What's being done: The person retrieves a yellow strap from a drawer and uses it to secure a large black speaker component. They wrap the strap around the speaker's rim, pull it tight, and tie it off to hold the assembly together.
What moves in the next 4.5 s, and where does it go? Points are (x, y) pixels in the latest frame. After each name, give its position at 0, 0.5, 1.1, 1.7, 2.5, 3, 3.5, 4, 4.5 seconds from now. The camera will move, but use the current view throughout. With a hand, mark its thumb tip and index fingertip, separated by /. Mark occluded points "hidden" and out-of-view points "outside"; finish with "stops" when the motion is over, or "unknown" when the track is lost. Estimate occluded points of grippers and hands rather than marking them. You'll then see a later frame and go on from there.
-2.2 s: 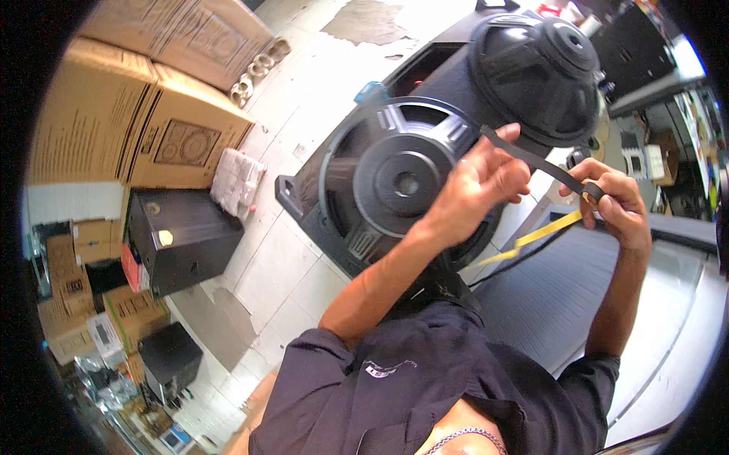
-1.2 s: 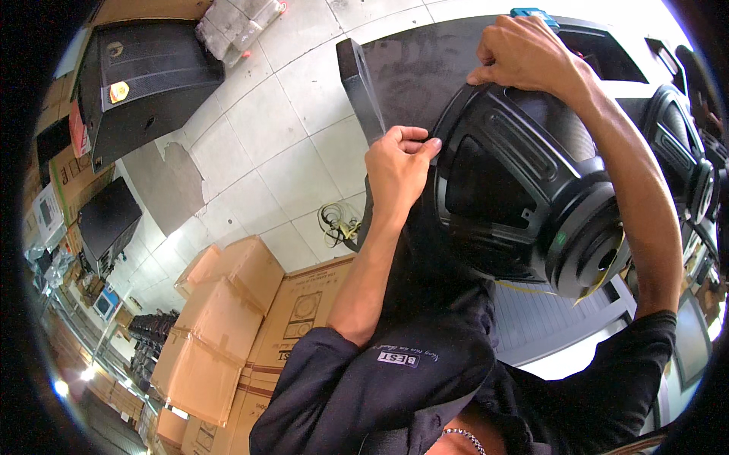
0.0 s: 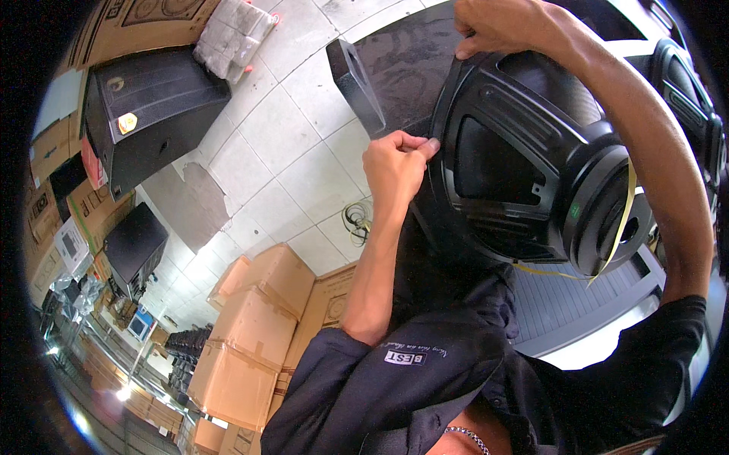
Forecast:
black foam strip with yellow backing: (448, 97) (457, 73) (488, 40) (516, 27) (571, 23) (549, 7) (533, 32) (536, 26) (531, 26)
left hand: (433, 144)/(423, 148) (441, 111)/(427, 103) (458, 77)/(448, 72) (473, 55)/(465, 51) (504, 40)/(496, 24) (521, 49)/(520, 43) (528, 44)/(522, 47) (534, 52)/(503, 37) (531, 46)/(507, 36)
right hand: (470, 57)/(485, 40) (485, 44)/(500, 39) (517, 13)/(532, 14) (567, 6)/(573, 16) (602, 47)/(601, 39) (561, 58)/(575, 41) (537, 43)/(543, 56) (539, 31)/(548, 42) (542, 45)/(551, 48)

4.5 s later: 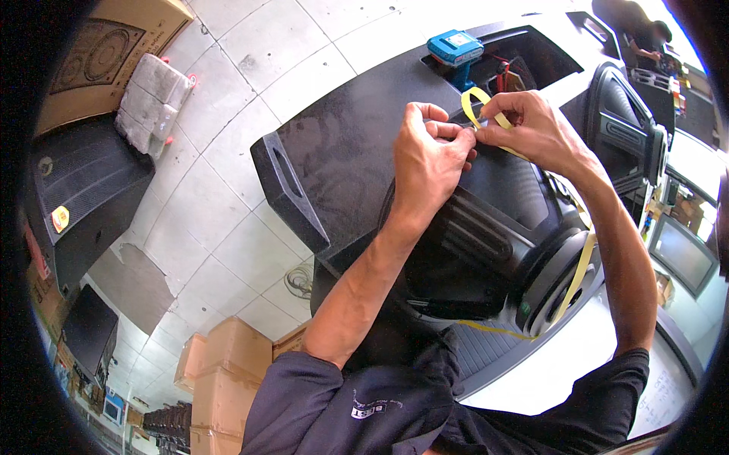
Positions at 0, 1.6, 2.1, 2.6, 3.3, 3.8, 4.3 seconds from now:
black foam strip with yellow backing: (474, 105) (547, 97) (557, 101) (597, 175) (562, 149) (563, 82) (540, 98)
left hand: (474, 130)/(447, 117) (472, 124)/(461, 116) (542, 128)/(528, 105) (531, 115)/(519, 108) (524, 65)/(490, 68) (577, 90)/(563, 80) (446, 137)/(439, 113)
right hand: (486, 130)/(493, 123) (546, 86)/(534, 87) (557, 84)/(548, 83) (623, 223)/(618, 214) (577, 232)/(591, 202) (560, 104)/(565, 80) (552, 100)/(553, 101)

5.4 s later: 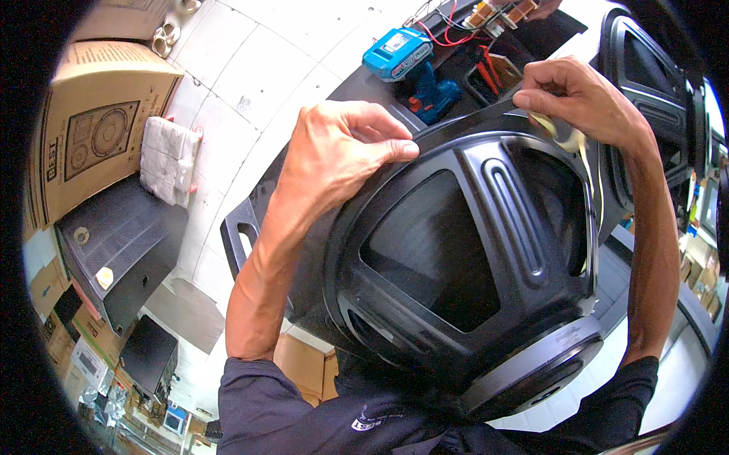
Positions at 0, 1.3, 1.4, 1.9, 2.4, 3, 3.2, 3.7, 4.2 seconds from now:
black foam strip with yellow backing: (501, 111) (511, 121) (522, 122) (536, 117) (543, 110) (533, 113) (533, 114) (528, 114) (527, 112)
left hand: (413, 151)/(402, 139) (487, 127)/(480, 112) (497, 129)/(489, 116) (519, 119)/(494, 116) (521, 105)/(509, 101) (510, 124)/(514, 121) (516, 119)/(517, 118) (520, 119)/(511, 115) (522, 113)/(512, 108)
right hand: (516, 102)/(535, 113) (534, 128)/(529, 118) (541, 127)/(541, 117) (546, 154)/(550, 147) (543, 165)/(542, 152) (543, 139)/(543, 132) (541, 138)/(543, 128) (522, 129)/(525, 105) (521, 132)/(518, 106)

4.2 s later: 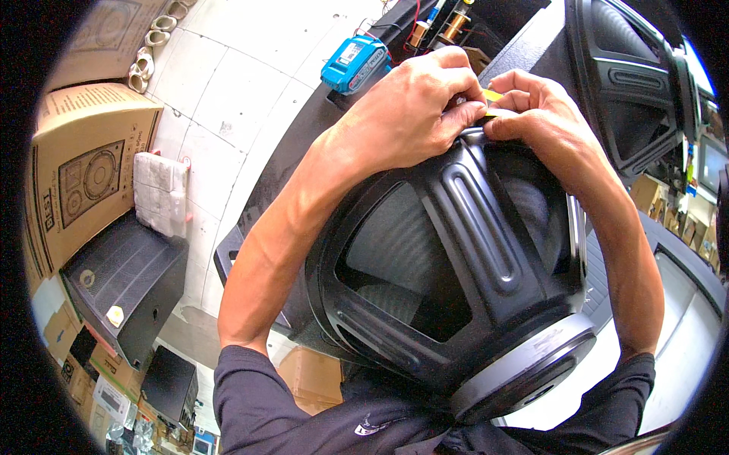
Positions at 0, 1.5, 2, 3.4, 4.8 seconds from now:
black foam strip with yellow backing: (490, 105) (576, 113) (517, 119) (541, 139) (565, 196)
left hand: (483, 107)/(473, 103) (613, 100)/(613, 102) (424, 127)/(417, 109) (491, 117)/(489, 105) (524, 141)/(525, 130)
right hand: (486, 127)/(481, 99) (557, 123)/(556, 127) (553, 122)/(583, 136) (564, 156)/(578, 182) (579, 224)/(576, 246)

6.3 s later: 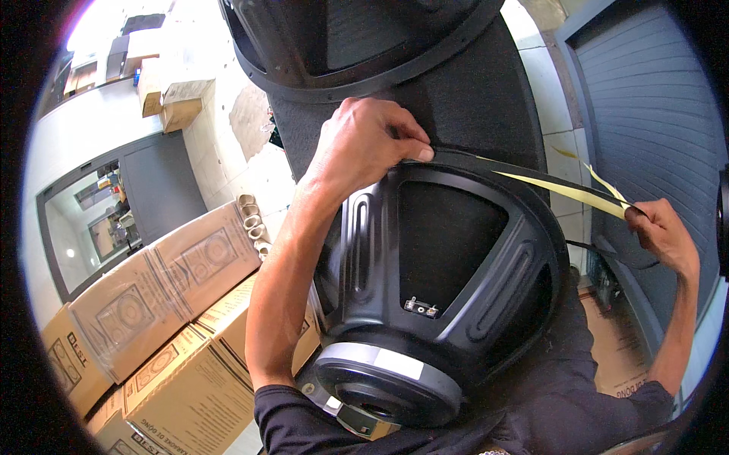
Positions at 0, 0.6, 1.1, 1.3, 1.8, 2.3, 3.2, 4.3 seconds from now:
black foam strip with yellow backing: (547, 184) (555, 203) (558, 219) (560, 221) (557, 201) (598, 160) (519, 189) (517, 242)
large black speaker driver: (433, 290) (433, 290) (433, 290) (433, 290) (419, 274) (440, 249) (447, 302) (447, 302)
left hand: (422, 154)/(416, 139) (450, 157)/(444, 142) (465, 164)/(461, 148) (477, 167)/(469, 148) (336, 173)/(312, 181) (315, 254)/(314, 264) (501, 178)/(484, 159) (509, 204)/(498, 193)
right hand: (629, 212)/(641, 235) (632, 246)/(639, 265) (627, 272)/(634, 293) (623, 277)/(629, 298) (619, 275)/(625, 280) (613, 262)/(622, 234) (525, 233)/(533, 232) (523, 268)/(526, 260)

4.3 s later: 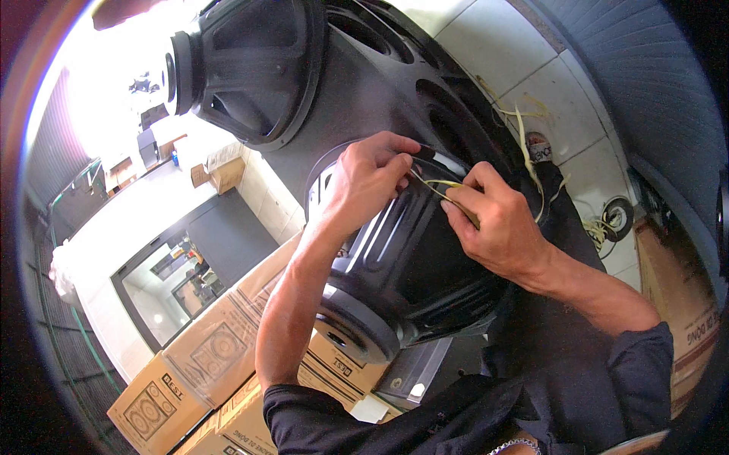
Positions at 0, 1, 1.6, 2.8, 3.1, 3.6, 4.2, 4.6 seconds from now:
black foam strip with yellow backing: (439, 185) (436, 171) (450, 163) (462, 149) (457, 154) (456, 152) (466, 152) (457, 153)
left hand: (412, 157)/(413, 151) (416, 183)/(403, 141) (414, 180)/(407, 151) (459, 168)/(451, 163) (460, 176)/(451, 156) (462, 176)/(453, 153) (457, 169)/(455, 149) (447, 180)/(446, 158)
right hand: (450, 206)/(456, 198) (430, 168)/(425, 162) (467, 195)/(476, 150) (474, 177)/(477, 162) (472, 171)/(478, 163) (472, 164)/(477, 153) (476, 164)/(482, 161) (472, 168)/(479, 157)

